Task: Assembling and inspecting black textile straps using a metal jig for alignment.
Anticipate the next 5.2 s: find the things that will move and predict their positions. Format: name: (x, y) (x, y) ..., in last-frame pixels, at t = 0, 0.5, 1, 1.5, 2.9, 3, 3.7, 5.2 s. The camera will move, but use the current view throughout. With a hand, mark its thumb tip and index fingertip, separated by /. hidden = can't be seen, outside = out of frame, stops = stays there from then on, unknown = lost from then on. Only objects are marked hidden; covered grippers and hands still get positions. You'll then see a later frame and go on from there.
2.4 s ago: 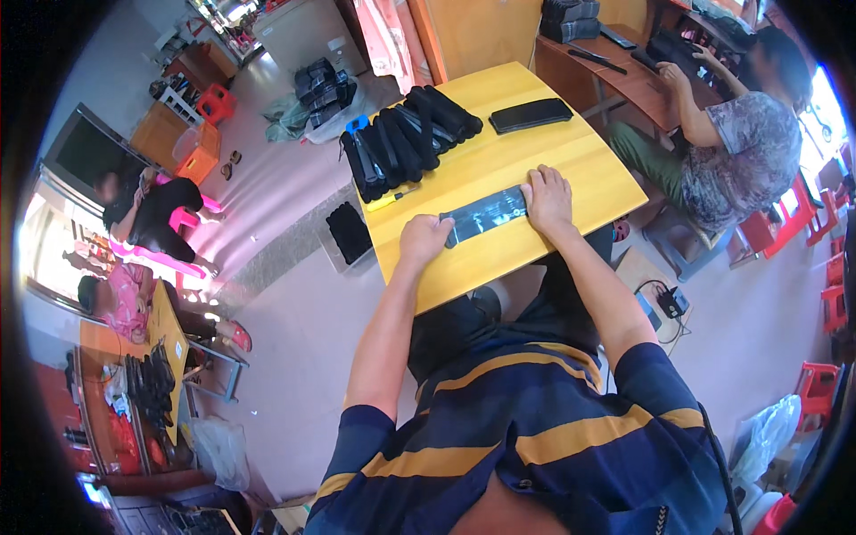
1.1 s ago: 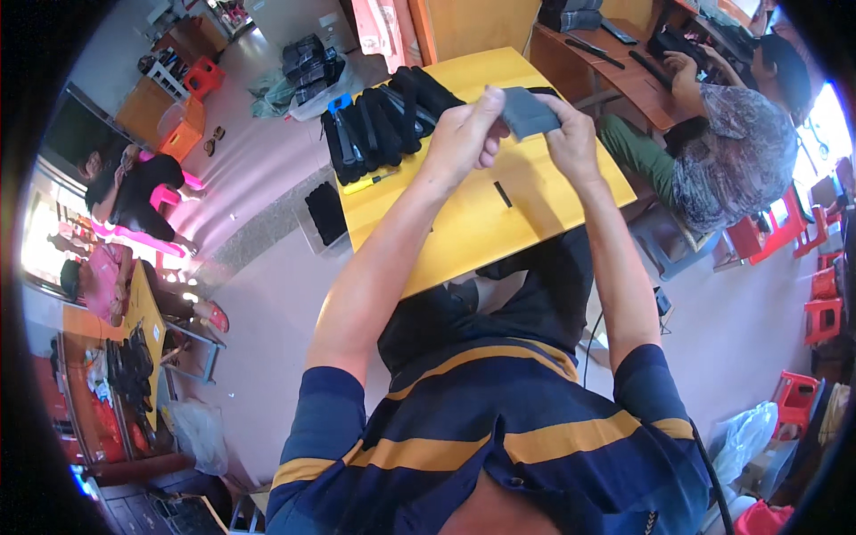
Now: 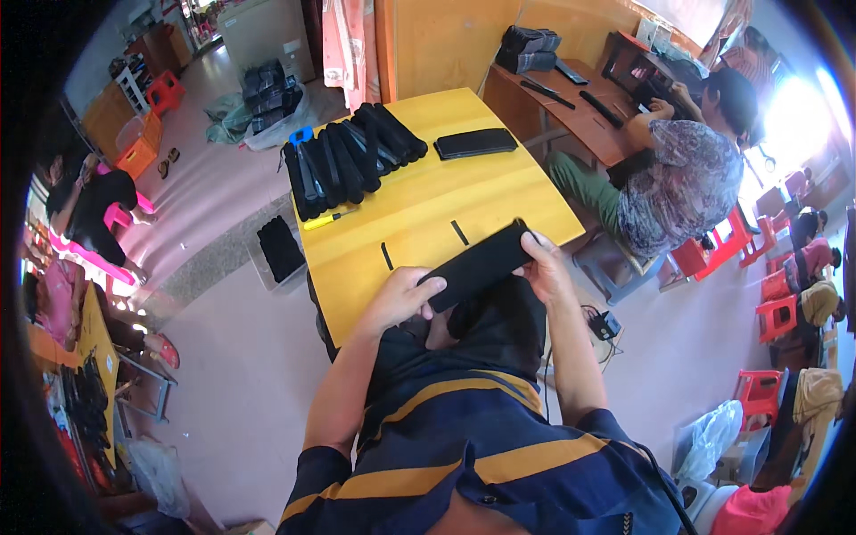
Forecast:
wide bundle of black straps: (476, 266) (471, 274) (465, 272) (457, 258) (473, 143) stops
left hand: (443, 282)/(444, 289) (439, 285)/(439, 291) (426, 282)/(429, 277) (400, 255)/(406, 238) (434, 147)/(434, 161) (433, 147)/(431, 160) (440, 156)/(434, 167) (403, 269)/(403, 259)
right hand: (525, 234)/(516, 233) (517, 249)/(521, 254) (515, 252)/(517, 248) (522, 252)/(510, 244) (511, 135)/(515, 140) (510, 136)/(514, 140) (510, 145)/(514, 142) (451, 167)/(448, 138)

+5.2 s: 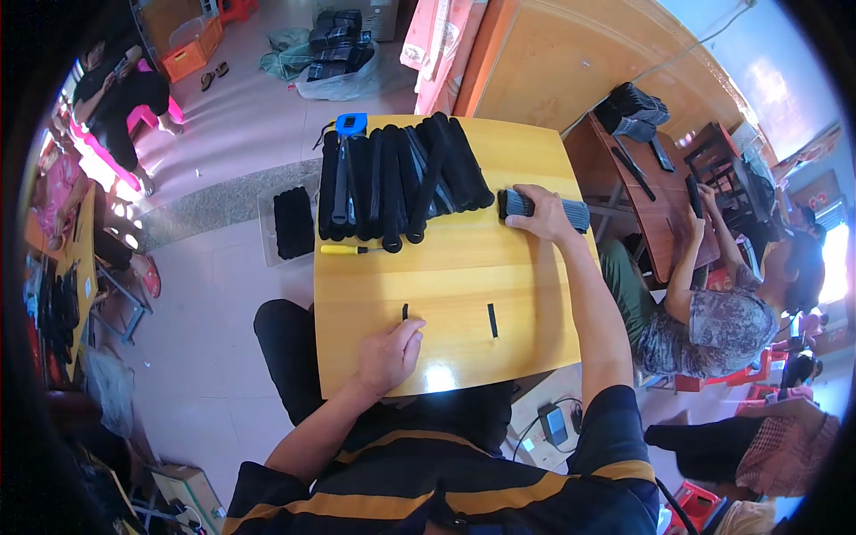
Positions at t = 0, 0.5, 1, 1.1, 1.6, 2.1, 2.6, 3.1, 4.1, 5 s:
narrow bunch of black straps with logo: (429, 181) (429, 181) (429, 181) (429, 181) (429, 181) (429, 181) (433, 175) (432, 169) (437, 171) (462, 164)
left hand: (419, 335)/(422, 325) (418, 336)/(420, 327) (417, 339)/(419, 329) (421, 337)/(423, 328) (421, 338)/(423, 328) (423, 338)/(425, 328) (398, 366)/(401, 356) (398, 364)/(399, 358) (415, 220)/(425, 195) (412, 231)/(417, 205)
right hand: (507, 224)/(516, 188) (503, 211)/(513, 187) (535, 184)/(553, 169) (548, 188)/(567, 179) (544, 195)/(556, 189) (442, 198)/(452, 204) (432, 208)/(439, 209) (416, 209)/(437, 213) (427, 221)/(445, 216) (485, 174)/(483, 195)

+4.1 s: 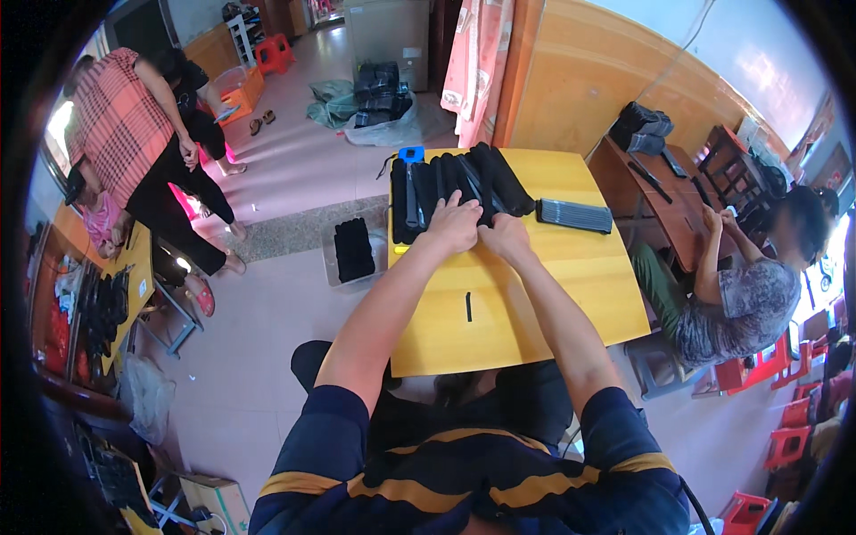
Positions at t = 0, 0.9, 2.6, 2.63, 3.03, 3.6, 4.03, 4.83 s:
narrow bunch of black straps with logo: (486, 187) (505, 177) (414, 55) (413, 51) (447, 169) (477, 310) (477, 345) (474, 347)
left hand: (470, 229)/(477, 209) (468, 238)/(470, 218) (415, 50)/(414, 64) (413, 46)/(413, 61) (424, 144)/(437, 167) (425, 283)/(443, 288) (453, 327)/(466, 336) (443, 325)/(451, 339)
right hand: (480, 229)/(494, 228) (524, 185)/(525, 204) (486, 206)/(493, 183) (486, 205)/(494, 182) (527, 188)/(523, 177) (520, 332)/(516, 319) (483, 351)/(482, 346) (508, 355)/(505, 358)

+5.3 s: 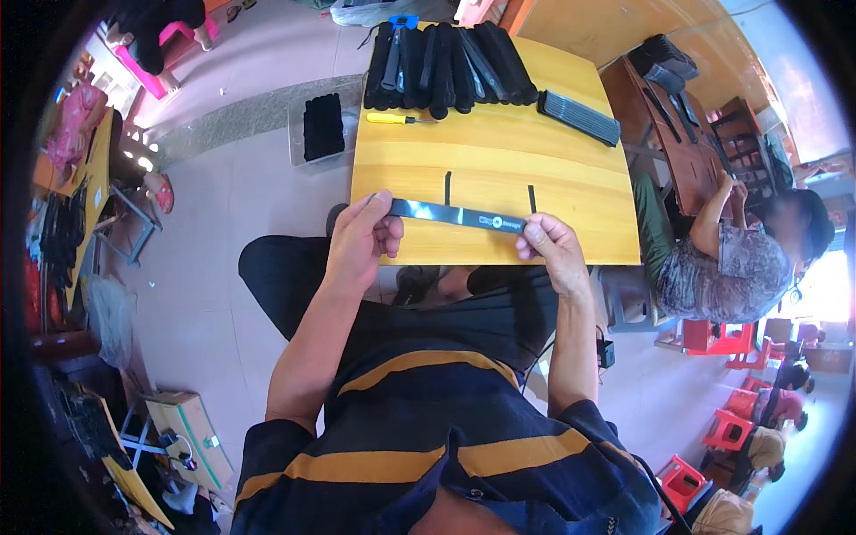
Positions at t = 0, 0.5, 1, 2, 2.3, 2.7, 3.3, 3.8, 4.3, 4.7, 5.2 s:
narrow bunch of black straps with logo: (448, 214) (496, 218) (502, 234) (488, 237) (485, 233) (480, 231) (484, 229) (502, 228) (502, 228) (502, 228) (481, 228)
yellow-handled pry tool: (396, 119) (396, 119) (396, 119) (396, 119) (396, 119) (396, 119) (396, 119) (396, 119) (400, 134) (355, 196) (284, 450)
left hand: (385, 193)/(398, 208) (461, 270)/(480, 289) outside outside outside outside (284, 247)/(278, 238) (351, 172)/(352, 150) (396, 140)/(399, 121) (346, 209)/(353, 198) outside/(320, 524)
right hand: (527, 226)/(519, 226) (516, 201)/(497, 190) (512, 217)/(488, 222) (475, 246)/(479, 232) (472, 242)/(473, 223) (469, 236)/(474, 221) (472, 227)/(476, 210) outside outside (460, 248)/(458, 238) (458, 228)/(462, 212)

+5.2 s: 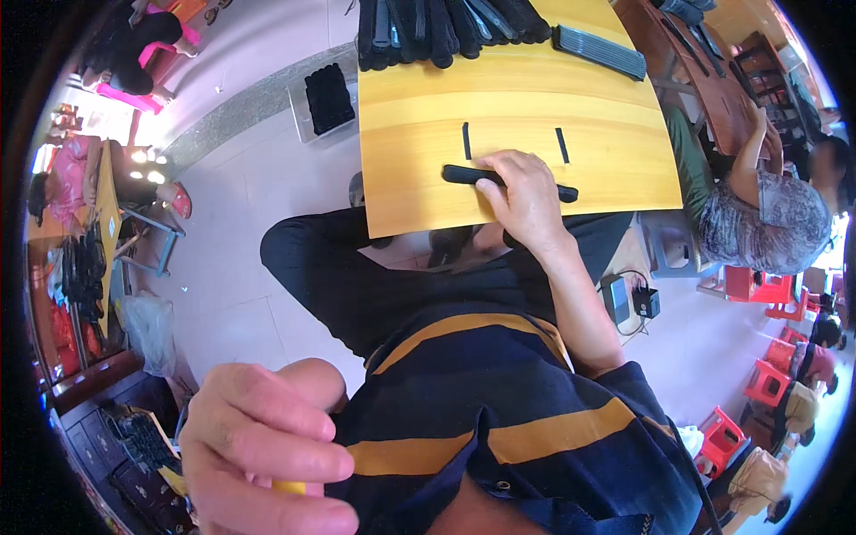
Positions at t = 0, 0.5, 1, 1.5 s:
yellow-handled pry tool: (290, 487) (340, 465) (441, 191) (444, 180)
left hand: outside outside (433, 203)/(442, 187) (435, 184)/(444, 178)

